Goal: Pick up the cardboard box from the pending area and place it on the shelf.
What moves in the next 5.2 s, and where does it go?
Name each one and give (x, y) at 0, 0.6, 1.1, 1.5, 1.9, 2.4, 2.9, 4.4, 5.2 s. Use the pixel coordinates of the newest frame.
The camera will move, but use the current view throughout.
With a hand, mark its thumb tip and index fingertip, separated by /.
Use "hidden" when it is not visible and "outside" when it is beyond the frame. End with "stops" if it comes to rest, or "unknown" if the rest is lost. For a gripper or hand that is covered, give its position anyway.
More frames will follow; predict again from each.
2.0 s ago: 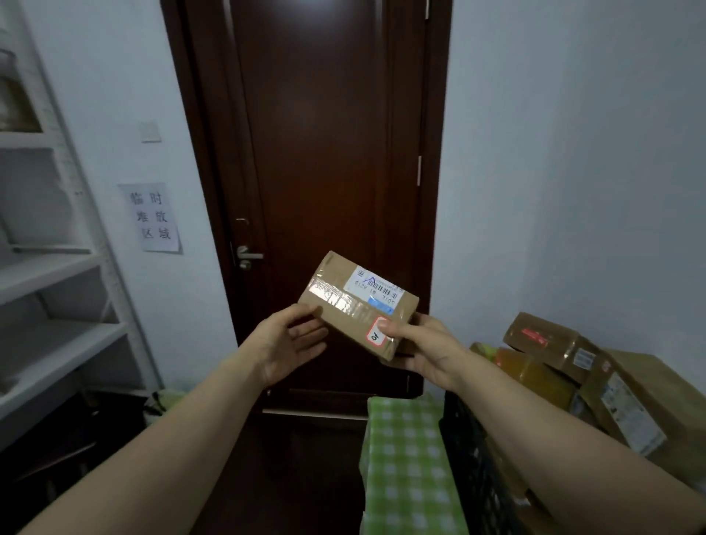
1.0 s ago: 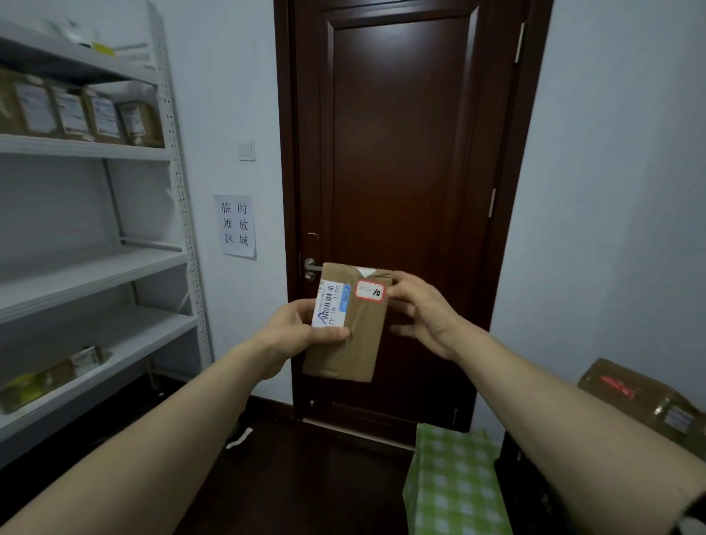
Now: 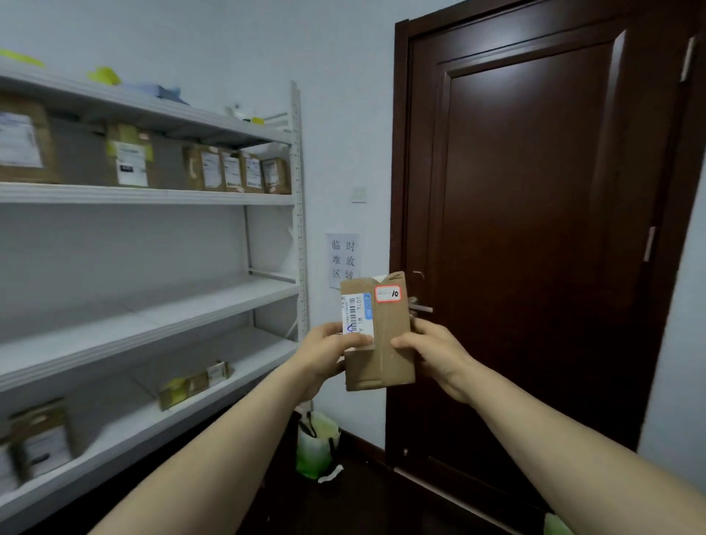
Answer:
small cardboard box with sticker numbered 10: (377, 331) (293, 288) (309, 249) (296, 226) (286, 207) (290, 182) (277, 177) (262, 178) (254, 179)
left hand: (370, 343)/(368, 330) (287, 300)/(286, 287) (306, 256)/(305, 248) (294, 229)/(291, 225) (283, 211)/(281, 206) (289, 190)/(283, 178) (258, 201)/(252, 192) (258, 200)/(253, 190) (262, 196)/(246, 193)
right hand: (393, 342)/(383, 325) (306, 294)/(301, 277) (314, 245)/(319, 241) (300, 235)/(299, 228) (288, 208)/(288, 206) (278, 182)/(300, 170) (268, 172)/(288, 159) (254, 186)/(272, 171) (275, 175)/(281, 167)

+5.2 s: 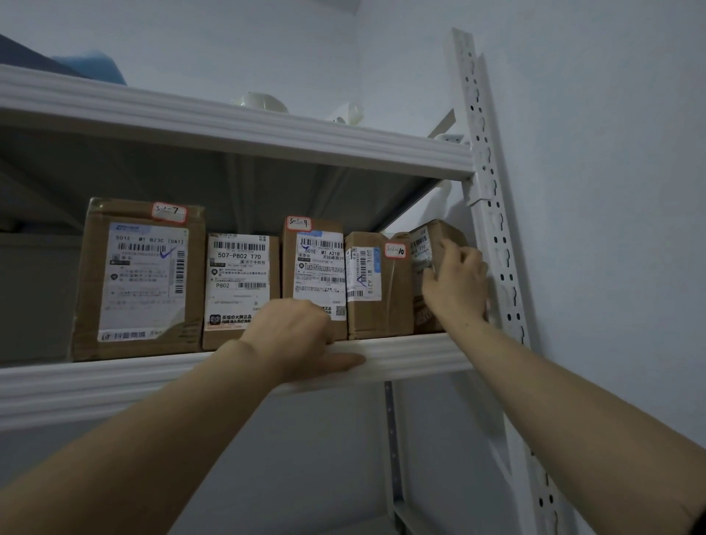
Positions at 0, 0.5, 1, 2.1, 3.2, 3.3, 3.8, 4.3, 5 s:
worn cardboard box with sticker numbered 11: (439, 274) (455, 273) (451, 277) (436, 278) (425, 277) (422, 276) (407, 305) hidden hidden
left hand: (367, 352)/(313, 346) (427, 306)/(433, 300) (417, 320)/(414, 315) (393, 254)/(382, 249) (338, 264)/(327, 241) (341, 265)/(334, 239) (613, 521)/(583, 444) unknown
right hand: (427, 267)/(444, 240) (442, 262)/(439, 223) (419, 236)/(421, 197) (393, 243)/(405, 218) (404, 220)/(424, 210) (407, 231)/(429, 222) outside unknown

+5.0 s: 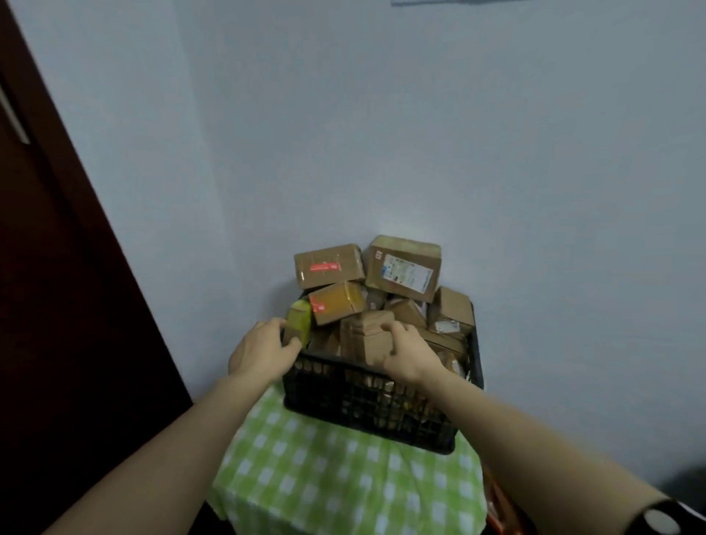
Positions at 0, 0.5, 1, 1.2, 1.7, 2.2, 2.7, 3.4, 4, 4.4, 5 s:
large cardboard box with blue and white label: (404, 268) (399, 245) (424, 248) (453, 242) (487, 211) (447, 183) (403, 188) (327, 223) (178, 470) hidden hidden
left hand: (296, 335)/(284, 319) (378, 250)/(377, 245) (392, 240)/(379, 229) (423, 228)/(412, 208) (453, 167)/(438, 140) (421, 204)/(375, 193) (382, 222)/(335, 198) (298, 262)/(245, 231) outside unknown
right hand: (373, 358)/(382, 327) (428, 267)/(434, 260) (443, 269)/(447, 256) (461, 265)/(468, 252) (481, 248)/(471, 239) (443, 219)/(433, 213) (407, 228)/(394, 217) (343, 263)/(332, 247) (205, 406)/(165, 385) outside unknown

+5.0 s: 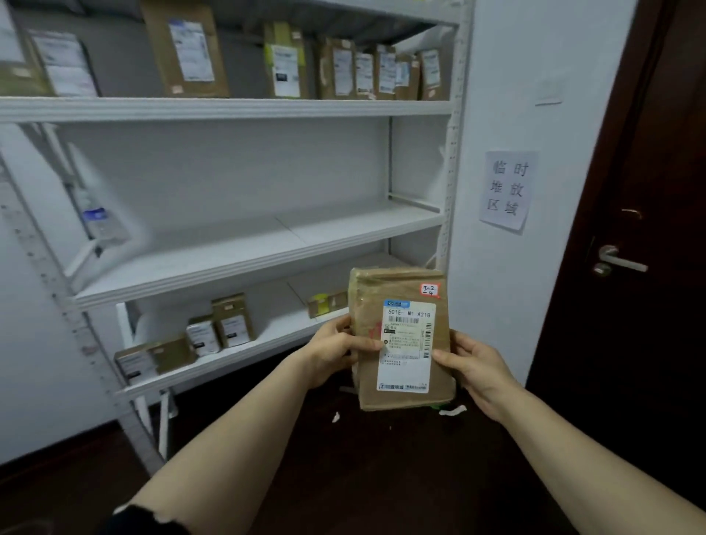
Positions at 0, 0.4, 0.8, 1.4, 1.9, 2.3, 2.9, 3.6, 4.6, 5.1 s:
large cardboard box with blue and white label: (402, 340) (307, 348) (263, 352) (207, 314) (213, 242) (224, 215) (222, 223) (218, 223) hidden hidden
left hand: (381, 351)/(378, 323) (298, 362)/(295, 339) (253, 367)/(254, 340) (204, 325)/(206, 305) (210, 280)/(195, 250) (225, 245)/(218, 237) (220, 249)/(213, 248) (236, 263)/(220, 248) outside outside
right hand: (431, 357)/(432, 333) (343, 356)/(343, 337) (297, 356)/(300, 338) (246, 331)/(247, 321) (238, 276)/(238, 264) (246, 246)/(245, 236) (237, 249)/(243, 244) (263, 262)/(277, 256) outside unknown

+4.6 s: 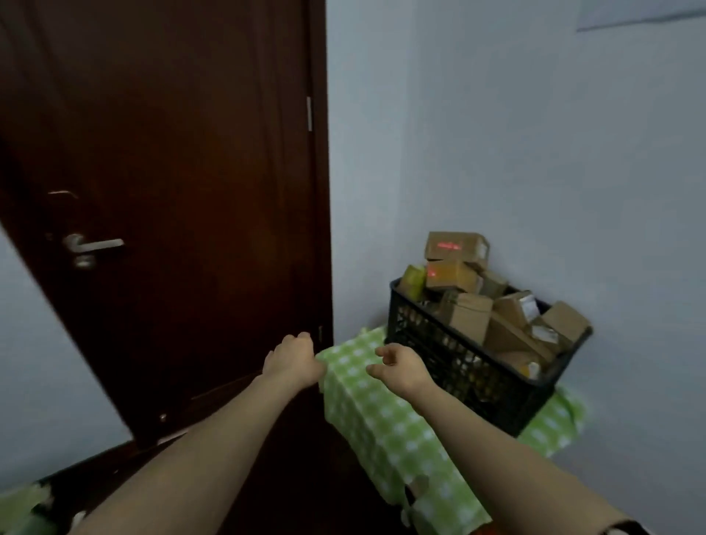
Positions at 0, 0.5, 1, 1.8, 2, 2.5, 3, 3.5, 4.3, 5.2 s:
cardboard box with red tape strip: (457, 248) (457, 248) (457, 248) (455, 233) (444, 225) (357, 229) (267, 229) (231, 229) (87, 344) hidden
left hand: (325, 362)/(305, 338) (413, 285)/(408, 284) (428, 244)/(417, 242) (434, 212)/(431, 222) (415, 215)/(415, 217) (329, 198)/(322, 239) (245, 227)/(242, 243) (204, 233)/(207, 231) (64, 367)/(5, 364) unknown
right hand: (365, 367)/(377, 353) (461, 294)/(466, 294) (488, 253)/(485, 254) (483, 215)/(482, 228) (466, 216)/(471, 229) (377, 253)/(378, 232) (298, 242)/(303, 226) (251, 229)/(243, 218) (110, 316)/(108, 288) unknown

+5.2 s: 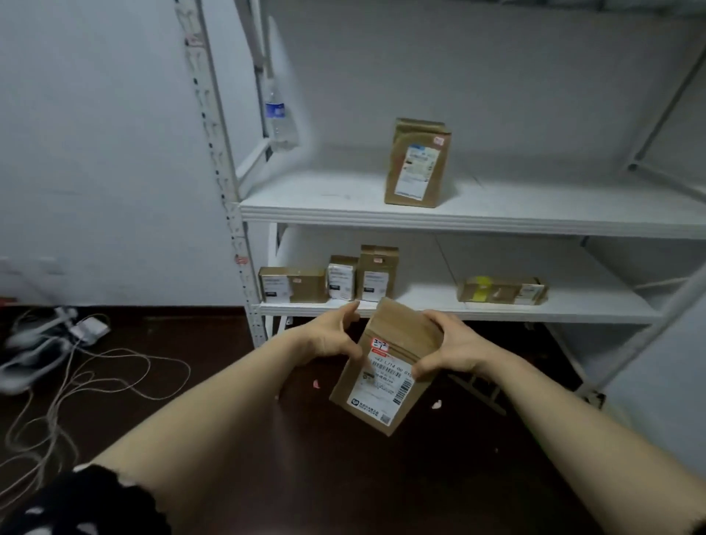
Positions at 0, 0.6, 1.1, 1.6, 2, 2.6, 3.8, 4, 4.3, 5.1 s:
cardboard box with red tape strip: (386, 366) (330, 334) (353, 311) (320, 336) (275, 325) (287, 341) (274, 268) (276, 254) (267, 247) (278, 262)
flat wide cardboard box with white label: (292, 285) (292, 285) (292, 285) (292, 285) (292, 285) (292, 285) (292, 182) (294, 174) (279, 179) (281, 169)
left hand: (369, 367)/(358, 302) (322, 322)/(325, 310) (341, 293)/(345, 284) (308, 339)/(293, 290) (263, 333)/(260, 292) (277, 345)/(272, 306) (267, 273)/(256, 227) (265, 261)/(260, 213) (254, 254)/(251, 208) (270, 268)/(263, 226)
right hand: (407, 376)/(415, 316) (346, 328)/(353, 297) (367, 299)/(365, 281) (329, 332)/(320, 289) (285, 326)/(278, 291) (290, 295)/(295, 285) (301, 175)/(293, 155) (299, 163)/(293, 146) (283, 168)/(279, 155) (290, 265)/(277, 220)

